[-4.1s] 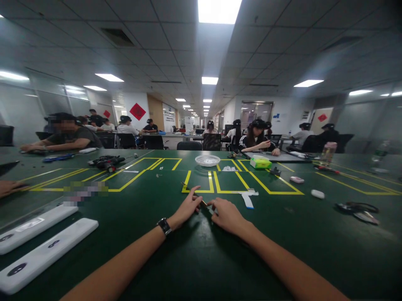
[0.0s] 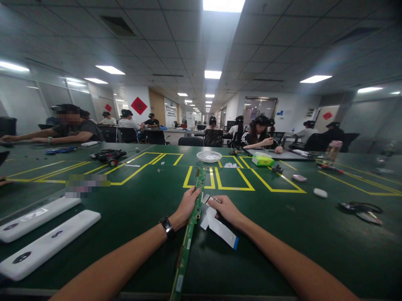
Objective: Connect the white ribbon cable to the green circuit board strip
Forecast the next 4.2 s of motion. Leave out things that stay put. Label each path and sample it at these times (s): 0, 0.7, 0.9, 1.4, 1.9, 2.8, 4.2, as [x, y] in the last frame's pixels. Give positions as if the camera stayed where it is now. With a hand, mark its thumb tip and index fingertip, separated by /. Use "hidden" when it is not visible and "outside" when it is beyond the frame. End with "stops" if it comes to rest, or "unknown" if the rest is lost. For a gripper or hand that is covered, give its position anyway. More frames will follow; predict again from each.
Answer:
green circuit board strip: [193, 219] [195, 223] [196, 221] [202, 214] [226, 188] [229, 188] [220, 188]
white ribbon cable: [217, 227] [226, 227] [226, 225] [230, 214] [246, 203] [240, 194] [236, 196]
left hand: [203, 188]/[203, 191] [207, 195]/[209, 195] [208, 195]/[208, 196] [198, 185]/[198, 182] [196, 186]/[198, 180] [213, 213]/[221, 207] unknown
right hand: [208, 201]/[212, 211] [209, 203]/[212, 211] [209, 202]/[212, 211] [217, 192]/[216, 198] [244, 189]/[245, 191] [240, 190]/[242, 193] [238, 192]/[236, 189]

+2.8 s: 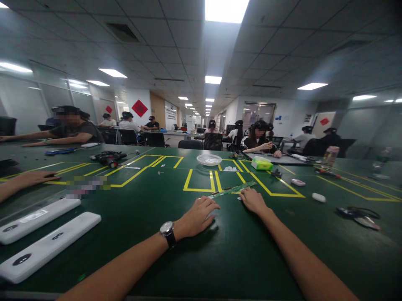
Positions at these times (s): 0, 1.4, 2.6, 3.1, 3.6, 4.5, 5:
green circuit board strip: [229, 191] [220, 191] [224, 191] [226, 215] [214, 207] [201, 224] [199, 224]
white ribbon cable: [240, 198] [236, 200] [241, 202] [244, 202] [244, 202] [228, 205] [227, 214]
right hand: [240, 194]/[242, 197] [238, 196]/[236, 193] [243, 195]/[240, 192] [217, 205]/[221, 196] [218, 211]/[211, 201] [226, 198]/[229, 200] [224, 203]/[226, 201]

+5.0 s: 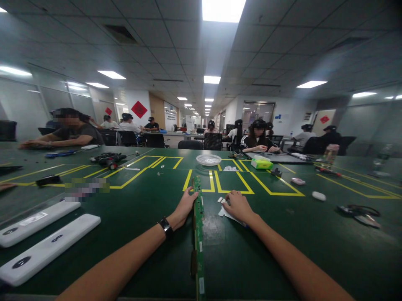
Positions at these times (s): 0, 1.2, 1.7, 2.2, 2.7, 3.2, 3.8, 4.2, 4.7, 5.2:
green circuit board strip: [199, 224] [196, 226] [196, 228] [197, 228] [201, 222] [225, 190] [228, 188] [224, 189] stops
white ribbon cable: [226, 213] [219, 235] [224, 234] [226, 233] [230, 222] [238, 205] [235, 203] [233, 202] [232, 202] [238, 201]
left hand: [199, 192]/[195, 186] [201, 193]/[202, 191] [203, 194]/[205, 192] [205, 197]/[207, 194] [199, 189]/[200, 185] [198, 190]/[200, 182] [207, 204]/[212, 195] [204, 201]/[207, 195] [203, 201]/[205, 197] [204, 208]/[206, 204]
right hand: [223, 203]/[226, 201] [208, 209]/[212, 216] [208, 210]/[211, 216] [207, 210]/[211, 218] [216, 198]/[215, 205] [240, 191]/[242, 192] [232, 197]/[233, 192] [232, 197]/[231, 192] [231, 198]/[229, 193] [238, 195]/[238, 193]

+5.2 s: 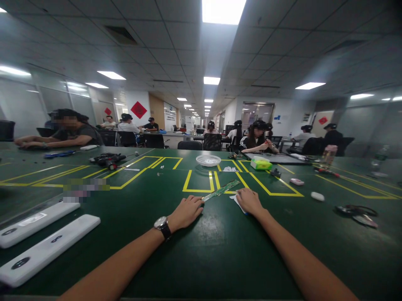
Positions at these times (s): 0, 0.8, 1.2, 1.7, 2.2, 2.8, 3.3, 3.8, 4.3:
green circuit board strip: [221, 191] [223, 205] [208, 215] [198, 221] [198, 222] [195, 224] [193, 225] [194, 226] [195, 230]
white ribbon cable: [237, 201] [243, 201] [243, 201] [233, 198] [224, 207] [211, 226] [217, 233] [216, 234] [225, 235]
left hand: [204, 208]/[206, 204] [208, 207]/[212, 199] [202, 197]/[204, 198] [197, 199]/[201, 192] [203, 196]/[198, 185] [199, 194]/[201, 193] [199, 191]/[200, 192] [201, 193]/[201, 192] [205, 197]/[207, 196]
right hand: [238, 195]/[237, 193] [223, 206]/[220, 201] [205, 216]/[203, 213] [232, 197]/[236, 195] [223, 203]/[223, 198] [215, 203]/[218, 206] [207, 207]/[211, 215] [206, 208]/[211, 217] [206, 210]/[211, 219]

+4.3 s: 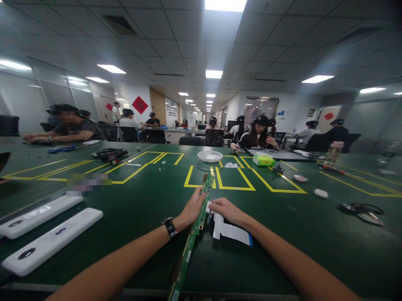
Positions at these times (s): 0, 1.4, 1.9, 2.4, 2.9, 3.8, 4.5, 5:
green circuit board strip: [197, 224] [229, 187] [228, 188] [225, 192] [225, 192] [227, 186] [227, 187] [226, 210]
white ribbon cable: [227, 230] [240, 195] [240, 194] [241, 195] [240, 197] [239, 197] [242, 197] [246, 199]
left hand: [206, 192]/[208, 192] [202, 191]/[205, 185] [208, 199]/[211, 192] [207, 199]/[211, 193] [208, 202]/[211, 197] [207, 202]/[211, 197] [208, 205]/[211, 201] [223, 224]/[233, 221]
right hand: [208, 205]/[212, 214] [240, 191]/[242, 191] [241, 191]/[240, 189] [241, 190]/[239, 189] [239, 191]/[237, 190] [238, 190]/[236, 189] [243, 188]/[241, 185] [220, 202]/[223, 195]

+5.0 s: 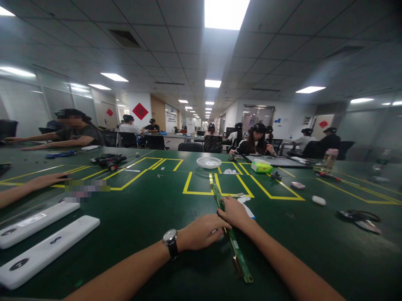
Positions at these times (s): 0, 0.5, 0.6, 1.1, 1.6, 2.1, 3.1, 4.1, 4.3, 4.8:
green circuit board strip: [225, 217] [210, 212] [209, 218] [200, 225] [193, 222] [191, 227] [192, 230] [197, 230] [206, 213] [222, 197]
white ribbon cable: [246, 207] [246, 207] [246, 207] [236, 200] [222, 212] [212, 236] [216, 242] [225, 234] [234, 217] [233, 205]
left hand: [222, 232]/[232, 229] [203, 202]/[205, 198] [202, 200]/[205, 200] [198, 199]/[201, 190] [198, 197]/[197, 189] [199, 195]/[202, 199] [201, 195]/[203, 200] [203, 195]/[206, 197] [192, 187]/[189, 183] [198, 194]/[198, 186]
right hand: [219, 209]/[222, 203] [215, 215]/[211, 212] [207, 220]/[205, 215] [232, 200]/[238, 195] [223, 206]/[221, 203] [212, 210]/[211, 209] [206, 213]/[212, 220] [209, 208]/[213, 216] [225, 195]/[225, 202] [234, 200]/[233, 199]

